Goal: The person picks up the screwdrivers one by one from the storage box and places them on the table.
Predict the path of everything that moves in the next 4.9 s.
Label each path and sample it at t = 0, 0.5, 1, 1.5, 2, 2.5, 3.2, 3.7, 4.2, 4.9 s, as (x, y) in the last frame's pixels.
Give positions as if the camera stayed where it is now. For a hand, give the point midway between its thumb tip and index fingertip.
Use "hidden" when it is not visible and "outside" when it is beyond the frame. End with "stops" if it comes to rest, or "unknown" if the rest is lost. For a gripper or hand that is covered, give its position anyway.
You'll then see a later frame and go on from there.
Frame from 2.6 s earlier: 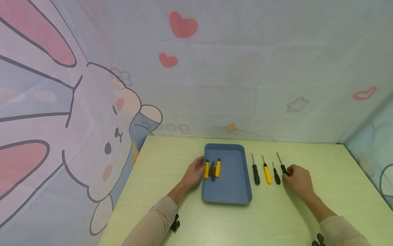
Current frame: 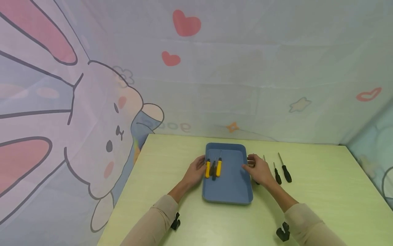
yellow screwdriver: (219, 165) (219, 165) (219, 165) (219, 165) (219, 165) (220, 165) (223, 163) (225, 162) (224, 158) (211, 147)
left hand: (204, 157) (204, 158) (204, 155) (212, 153) (216, 159) (217, 162) (217, 165) (219, 165) (220, 157) (209, 147)

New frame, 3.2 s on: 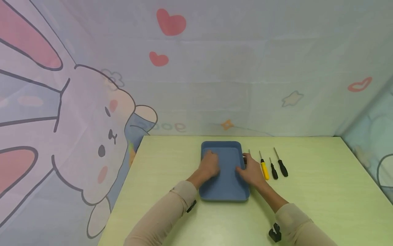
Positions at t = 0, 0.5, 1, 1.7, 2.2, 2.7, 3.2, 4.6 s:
yellow screwdriver: (219, 161) (221, 160) (220, 156) (206, 146) (199, 147) (193, 151) (190, 157) (189, 164)
left hand: (214, 163) (215, 163) (216, 155) (204, 145) (198, 146) (192, 149) (189, 155) (187, 163)

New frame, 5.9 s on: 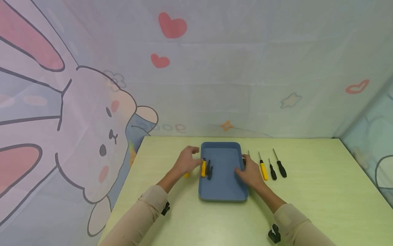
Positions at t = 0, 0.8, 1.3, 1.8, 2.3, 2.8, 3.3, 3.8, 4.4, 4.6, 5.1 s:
small black screwdriver: (210, 172) (210, 172) hidden hidden hidden hidden (218, 165) (214, 157) (206, 153) (202, 152) (194, 150)
left hand: (200, 153) (210, 160) (209, 168) (210, 167) (212, 166) (212, 168) (213, 166) (211, 157) (205, 153) (202, 152) (194, 150)

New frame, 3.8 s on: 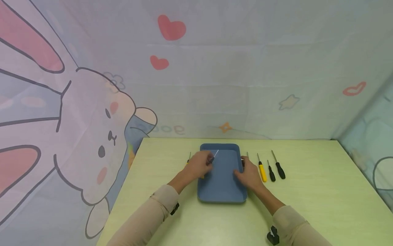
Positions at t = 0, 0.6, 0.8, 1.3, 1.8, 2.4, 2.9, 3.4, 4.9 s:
small black screwdriver: (212, 159) (204, 154) (201, 154) (193, 152) (188, 154) (183, 159) (181, 164) (182, 167) (182, 171)
left hand: (210, 159) (204, 154) (201, 153) (192, 151) (188, 153) (183, 158) (180, 163) (182, 166) (189, 154)

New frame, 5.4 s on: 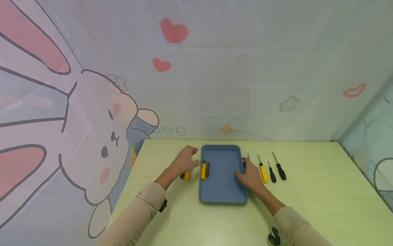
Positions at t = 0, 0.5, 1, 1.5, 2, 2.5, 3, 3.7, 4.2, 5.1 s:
slim black screwdriver: (208, 168) (208, 168) (208, 168) hidden hidden hidden hidden hidden (217, 165) (205, 155)
left hand: (197, 154) (200, 156) (206, 159) (208, 163) (207, 167) (208, 169) (210, 168) (211, 169) (211, 168) (204, 154)

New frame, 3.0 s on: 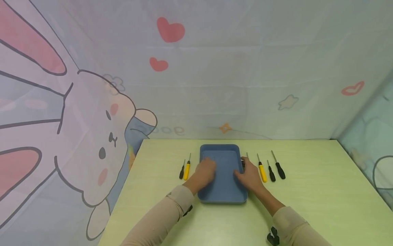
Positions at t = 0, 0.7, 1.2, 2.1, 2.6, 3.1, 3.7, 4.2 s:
slim black screwdriver: hidden hidden (215, 164) (204, 154) (199, 152) (194, 153) (186, 155) (181, 159)
left hand: (209, 167) (210, 168) (210, 168) (203, 154) (198, 153) (194, 153) (186, 155) (180, 158)

